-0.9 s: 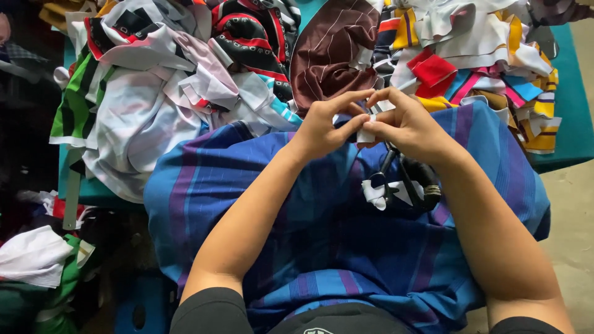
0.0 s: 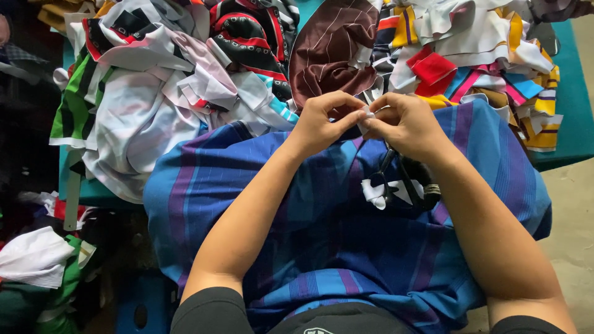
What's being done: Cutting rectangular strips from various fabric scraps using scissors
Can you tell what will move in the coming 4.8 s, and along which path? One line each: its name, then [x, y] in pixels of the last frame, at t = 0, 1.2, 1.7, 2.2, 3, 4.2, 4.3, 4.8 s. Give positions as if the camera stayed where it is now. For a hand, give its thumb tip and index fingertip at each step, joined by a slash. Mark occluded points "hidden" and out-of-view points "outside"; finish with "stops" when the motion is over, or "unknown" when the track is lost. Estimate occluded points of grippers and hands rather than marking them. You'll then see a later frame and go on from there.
navy fabric strip with white end: [360, 121] [358, 115] [364, 98] [366, 94] [373, 101] [358, 61] stops
left hand: [369, 114]/[370, 104] [363, 117]/[365, 107] [356, 96]/[365, 89] [354, 100]/[361, 86] [354, 111]/[352, 109] [276, 53]/[271, 50] [277, 55]/[274, 50] [272, 51]/[263, 49]
right hand: [364, 124]/[365, 114] [381, 104]/[377, 97] [407, 83]/[402, 79] [409, 79]/[406, 78] [436, 62]/[428, 64] [445, 63]/[444, 60] [444, 63]/[445, 58] [439, 63]/[439, 58]

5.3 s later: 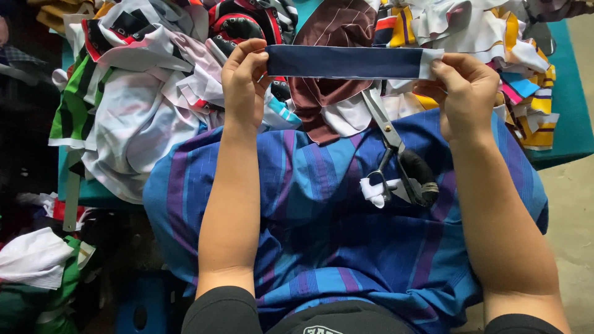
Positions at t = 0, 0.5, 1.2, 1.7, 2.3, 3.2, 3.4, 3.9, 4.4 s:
navy fabric strip with white end: [351, 62] [353, 69] [350, 67] [352, 82] [351, 115] [349, 118] stops
left hand: [264, 56]/[263, 45] [271, 57]/[272, 48] [266, 58]/[261, 53] [278, 60]/[270, 44] [355, 102]/[351, 84] [358, 101]/[356, 98] [362, 107]/[355, 98] [364, 108]/[358, 98] [361, 111]/[359, 106]
right hand: [436, 62]/[435, 58] [432, 63]/[428, 61] [429, 62]/[425, 61] [421, 69]/[418, 69] [359, 105]/[356, 103] [355, 110]/[354, 102] [354, 113]/[353, 102] [359, 109]/[356, 98] [343, 111]/[352, 103]

